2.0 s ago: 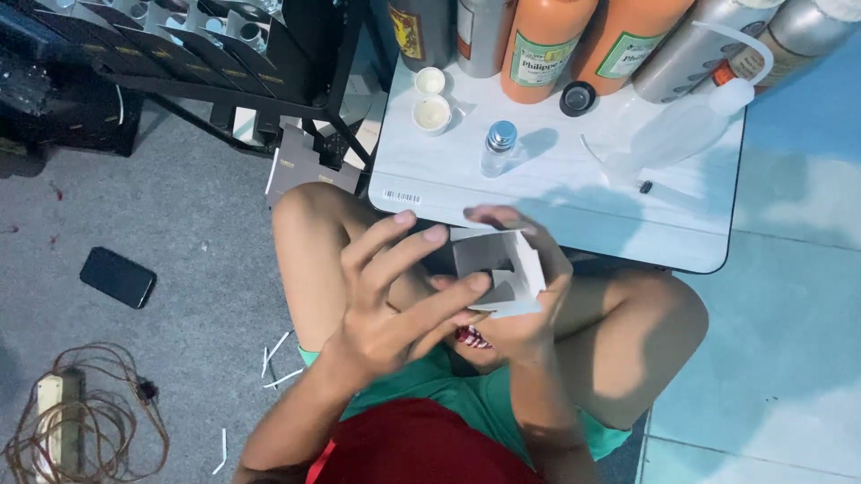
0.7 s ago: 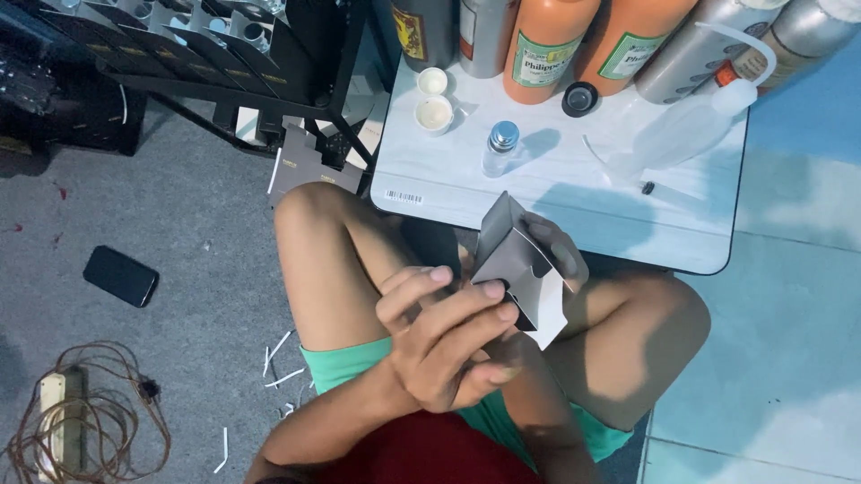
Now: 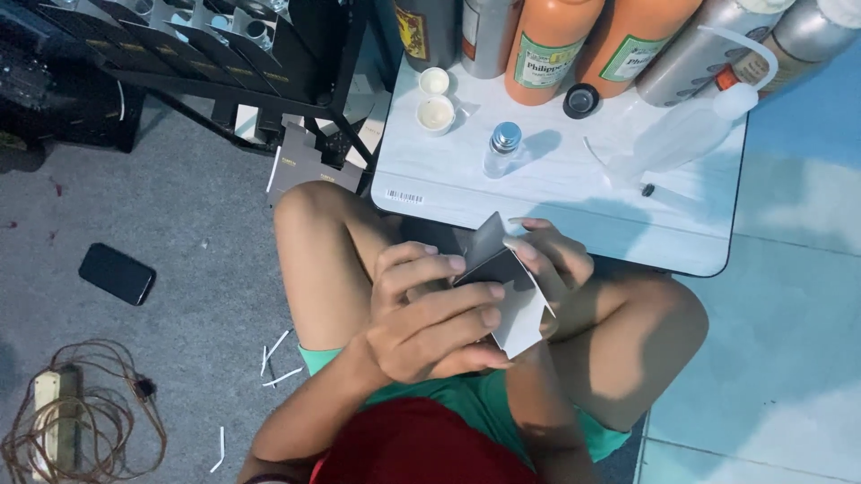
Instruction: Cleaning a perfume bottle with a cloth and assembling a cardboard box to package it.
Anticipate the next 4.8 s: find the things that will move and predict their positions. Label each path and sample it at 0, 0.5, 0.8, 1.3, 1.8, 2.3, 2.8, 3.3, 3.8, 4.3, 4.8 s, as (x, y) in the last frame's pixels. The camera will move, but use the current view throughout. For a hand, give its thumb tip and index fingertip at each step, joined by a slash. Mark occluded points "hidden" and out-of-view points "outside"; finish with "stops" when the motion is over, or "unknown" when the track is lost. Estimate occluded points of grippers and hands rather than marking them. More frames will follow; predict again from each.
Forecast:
black cardboard perfume box: (507, 286) (514, 282) (514, 286) (520, 285) (515, 287) (514, 282) (512, 282) (477, 278) (491, 293) stops
left hand: (510, 356)/(494, 312) (504, 346)/(514, 303) (505, 346)/(479, 327) (512, 345)/(509, 318) (520, 402)/(508, 336) (500, 406)/(507, 317) (517, 350)/(509, 299) (460, 328)/(481, 301) (466, 334)/(481, 306) (491, 327)/(488, 312) (489, 322)/(493, 309)
right hand: (509, 291)/(510, 245) (495, 336)/(542, 248) (536, 300)/(541, 254) (517, 299)/(542, 251) (493, 309)/(536, 257) (481, 301)/(543, 250) (462, 272)/(542, 250) (519, 345)/(586, 271) (524, 357)/(563, 312) (520, 363)/(561, 319) (519, 364)/(540, 328)

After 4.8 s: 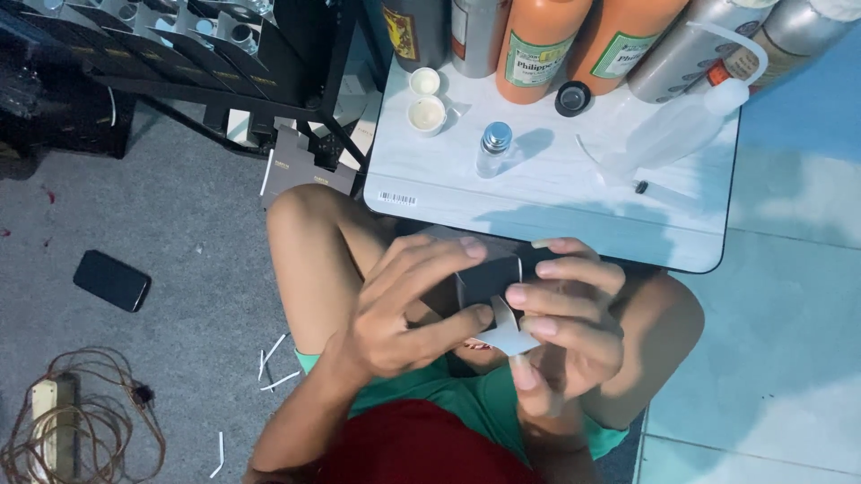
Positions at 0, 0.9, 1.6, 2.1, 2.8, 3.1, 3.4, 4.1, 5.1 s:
left hand: (485, 321)/(488, 308) (493, 330)/(492, 309) (494, 325)/(493, 311) (506, 332)/(505, 322) (500, 327)/(493, 308) (504, 329)/(493, 326) (507, 339)/(492, 330) (505, 334)/(489, 319) (503, 340)/(486, 311)
right hand: (515, 362)/(535, 326) (550, 406)/(549, 332) (496, 342)/(543, 340) (515, 356)/(515, 314) (496, 348)/(554, 363) (502, 363)/(567, 361) (502, 351)/(552, 347) (482, 347)/(545, 336) (486, 360)/(540, 346)

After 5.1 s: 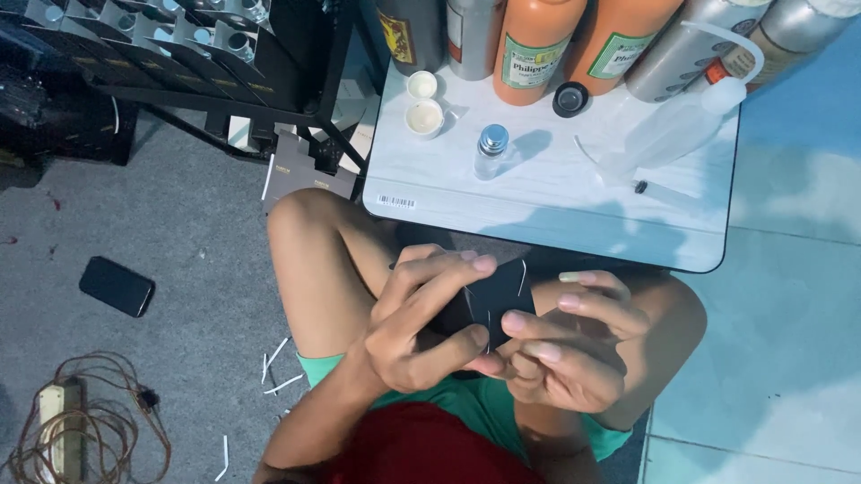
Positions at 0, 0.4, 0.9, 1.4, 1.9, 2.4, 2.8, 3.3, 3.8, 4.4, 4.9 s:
black cardboard perfume box: (491, 298) (483, 299) (481, 302) (485, 304) (477, 296) (476, 280) (482, 280) (484, 279) (498, 252) (452, 210) (467, 249)
left hand: (502, 339)/(486, 310) (483, 328)/(468, 269) (480, 329)/(472, 282) (479, 356)/(476, 319) (460, 360)/(484, 314) (469, 350)/(485, 293) (469, 336)/(463, 291) (472, 321)/(475, 305) (418, 304)/(446, 219) (477, 289)/(389, 178) (473, 281)/(449, 223)
right hand: (485, 359)/(540, 345) (537, 359)/(577, 336) (502, 354)/(560, 334) (494, 358)/(549, 268) (472, 361)/(498, 259) (481, 334)/(506, 250) (484, 331)/(506, 245) (490, 326)/(514, 242) (562, 269)/(576, 189) (554, 216)/(511, 202) (544, 251)/(500, 173)

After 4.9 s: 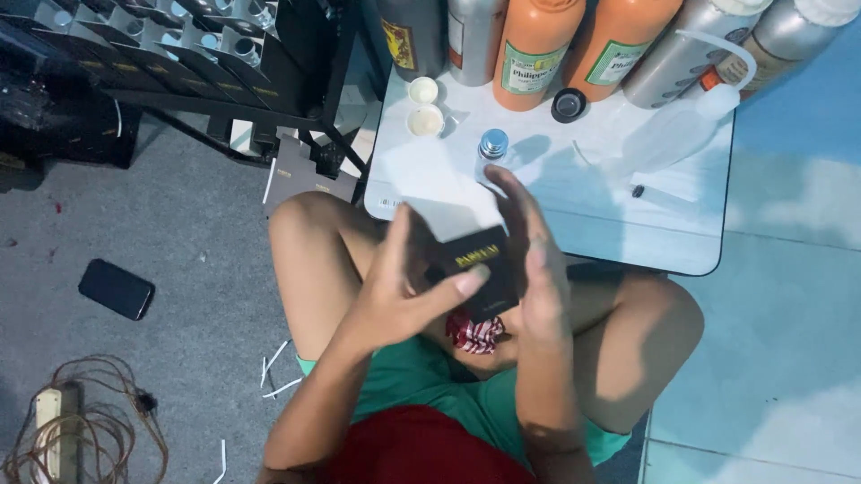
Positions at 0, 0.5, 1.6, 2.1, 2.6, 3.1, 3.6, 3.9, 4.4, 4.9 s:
black cardboard perfume box: (468, 249) (478, 235) (469, 240) (468, 234) (466, 240) (474, 245) (476, 239) (472, 242) (474, 231) (484, 226)
left hand: (474, 280)/(450, 223) (477, 271)/(451, 193) (513, 296)/(449, 202) (494, 276)/(462, 216) (507, 292)/(447, 205) (463, 329)/(436, 199) (456, 277)/(462, 213) (453, 269)/(453, 214) (483, 281)/(444, 204) (489, 286)/(433, 191)
right hand: (544, 250)/(500, 174) (504, 260)/(527, 182) (520, 261)/(515, 192) (524, 262)/(523, 188) (491, 264)/(515, 193) (470, 292)/(501, 203) (494, 282)/(500, 213) (507, 303)/(496, 187) (505, 261)/(510, 188) (500, 259)/(516, 196)

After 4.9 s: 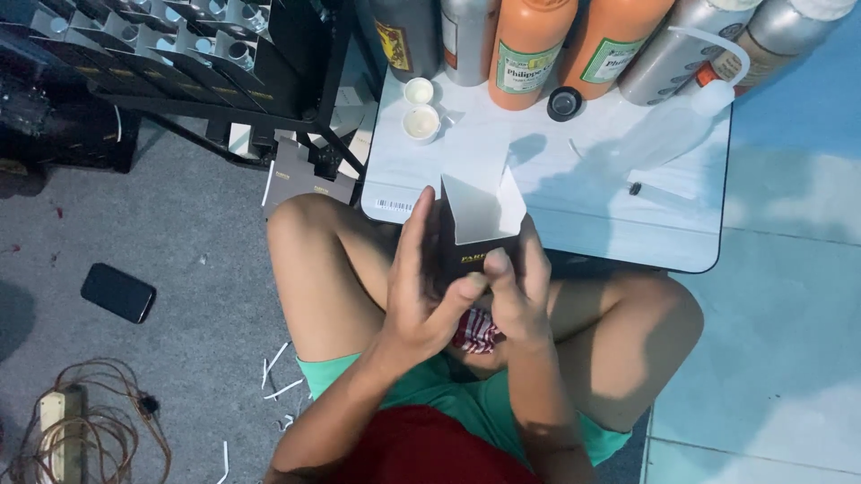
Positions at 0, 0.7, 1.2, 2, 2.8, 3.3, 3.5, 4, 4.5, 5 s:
black cardboard perfume box: (480, 226) (474, 226) (461, 221) (462, 201) (460, 217) (487, 211) (493, 218) (508, 233) (509, 257) (509, 245)
left hand: (484, 285)/(428, 191) (454, 255)/(449, 209) (482, 267)/(460, 227) (468, 261)/(429, 189) (490, 263)/(429, 197) (480, 265)/(446, 199) (490, 277)/(443, 202) (486, 284)/(458, 218) stops
right hand: (497, 259)/(513, 196) (494, 256)/(508, 190) (533, 242)/(511, 197) (497, 245)/(508, 176) (492, 242)/(501, 181) (495, 255)/(492, 213) (507, 260)/(499, 228) (503, 279)/(519, 218) (512, 285)/(515, 227) (516, 282)/(515, 232)

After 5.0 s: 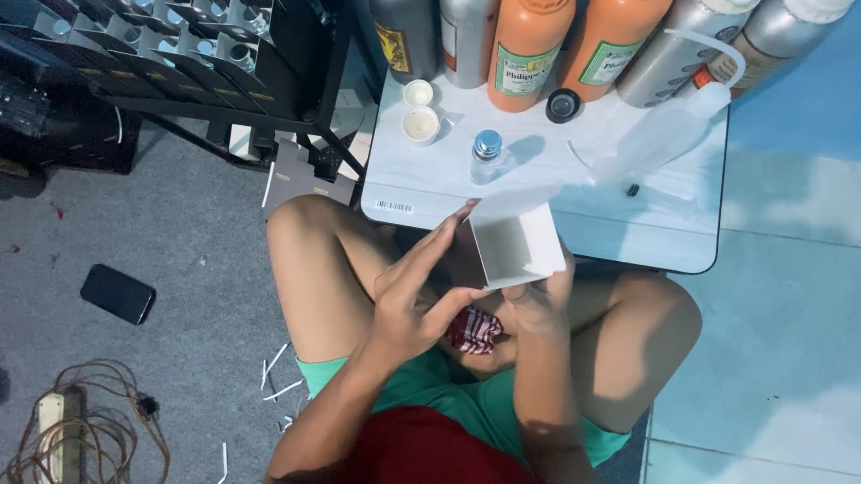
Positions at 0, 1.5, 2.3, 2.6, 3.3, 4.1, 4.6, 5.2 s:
black cardboard perfume box: (507, 245) (465, 219) (405, 168) (413, 151) (416, 167) (403, 176) (411, 192) (440, 211)
clear glass perfume bottle with silver cap: (486, 156) (486, 156) (486, 156) (486, 156) (429, 164) (414, 167) (426, 155) (481, 148)
left hand: (488, 283)/(456, 217) (476, 273)/(449, 214) (431, 199)/(398, 160) (437, 186)/(401, 137) (432, 211)/(402, 148) (418, 205)/(400, 162) (383, 209)/(394, 163) (422, 228)/(441, 196)
right hand: (514, 281)/(514, 232) (490, 260)/(483, 215) (526, 183)/(522, 171) (518, 167)/(527, 144) (449, 188)/(447, 165) (449, 189)/(447, 165) (466, 176)/(462, 152) (526, 177)/(528, 153)

